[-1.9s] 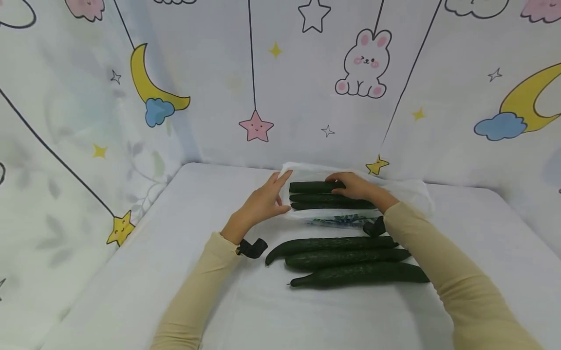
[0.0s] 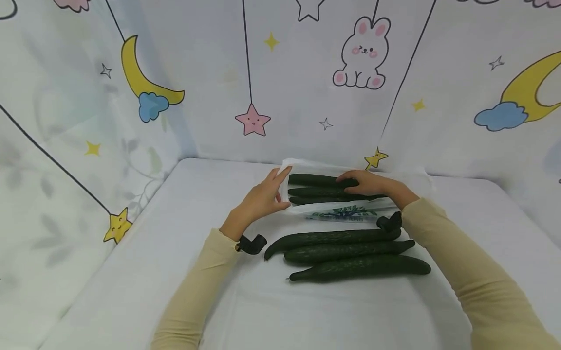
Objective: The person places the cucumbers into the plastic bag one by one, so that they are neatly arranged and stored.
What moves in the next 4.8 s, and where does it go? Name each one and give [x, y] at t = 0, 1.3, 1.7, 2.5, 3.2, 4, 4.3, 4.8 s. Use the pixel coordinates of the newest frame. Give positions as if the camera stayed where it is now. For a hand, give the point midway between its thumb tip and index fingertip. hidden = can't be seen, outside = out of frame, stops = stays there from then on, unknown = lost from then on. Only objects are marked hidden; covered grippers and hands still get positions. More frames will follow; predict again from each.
right hand: [343, 187] [341, 201] [341, 211] [343, 228] stops

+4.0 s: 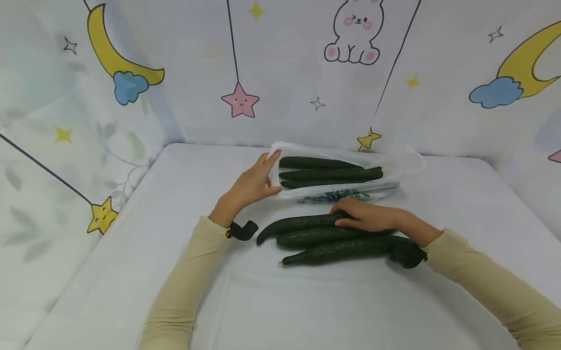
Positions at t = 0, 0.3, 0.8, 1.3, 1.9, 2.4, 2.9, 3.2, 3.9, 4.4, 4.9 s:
long cucumber with curved tip: [324, 220] [324, 219] [324, 217] [326, 214] [328, 211] [327, 206] [327, 205] [325, 206] [326, 186] [333, 179] [338, 175]
right hand: [335, 221] [335, 220] [335, 217] [337, 216] [340, 212] [341, 207] [338, 207] [335, 208] [337, 188] [345, 180] [351, 175]

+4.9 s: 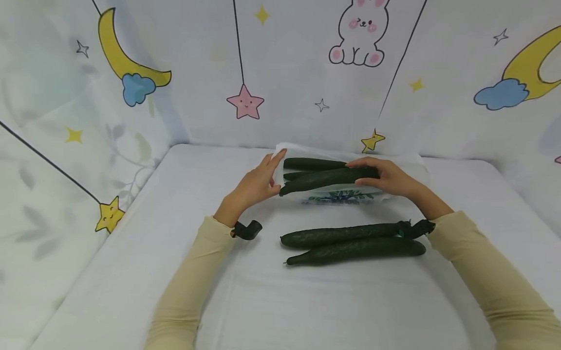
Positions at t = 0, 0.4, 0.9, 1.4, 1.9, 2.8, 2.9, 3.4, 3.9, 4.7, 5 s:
right hand: [355, 176] [358, 174] [353, 176] [349, 178] [351, 176] [354, 181] [355, 182] [354, 193] [354, 208] [352, 236] [350, 237]

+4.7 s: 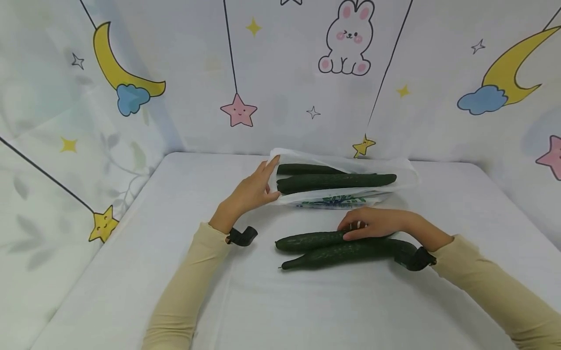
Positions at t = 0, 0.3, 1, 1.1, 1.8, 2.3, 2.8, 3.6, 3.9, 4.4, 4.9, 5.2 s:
straight dark green cucumber: [337, 237] [338, 237] [337, 237] [338, 235] [340, 234] [342, 221] [337, 220] [323, 216] [315, 214] [308, 208] [310, 198] [312, 194]
right hand: [344, 238] [342, 239] [342, 237] [342, 235] [341, 237] [341, 226] [337, 226] [321, 225] [311, 225] [304, 220] [306, 210] [307, 204]

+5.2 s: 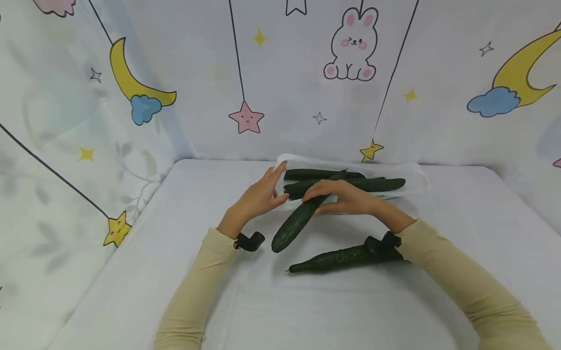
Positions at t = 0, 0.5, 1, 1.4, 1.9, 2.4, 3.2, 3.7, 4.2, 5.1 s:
straight dark green cucumber: [318, 198] [318, 193] [316, 192] [313, 185] [318, 181] [325, 179] [331, 175] [334, 172] stops
right hand: [313, 209] [318, 197] [315, 196] [310, 190] [312, 184] [318, 180] [326, 174] [330, 171] [331, 173] [335, 173]

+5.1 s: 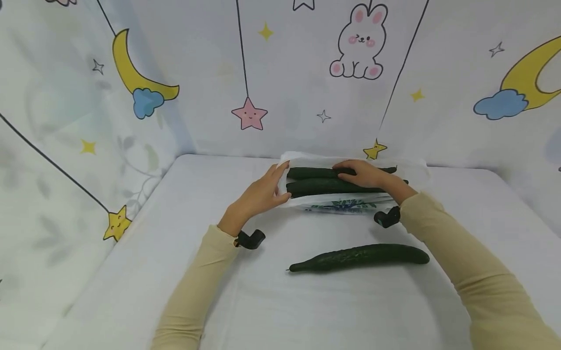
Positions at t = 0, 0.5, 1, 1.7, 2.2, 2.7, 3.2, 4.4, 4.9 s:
cucumber with narrow stem end: [359, 255] [359, 255] [359, 255] [359, 255] [359, 255] [359, 255] [359, 256] [357, 230] [356, 211]
right hand: [338, 173] [339, 177] [336, 190] [340, 204] [347, 228] [357, 251] [361, 261] [359, 234] [358, 218]

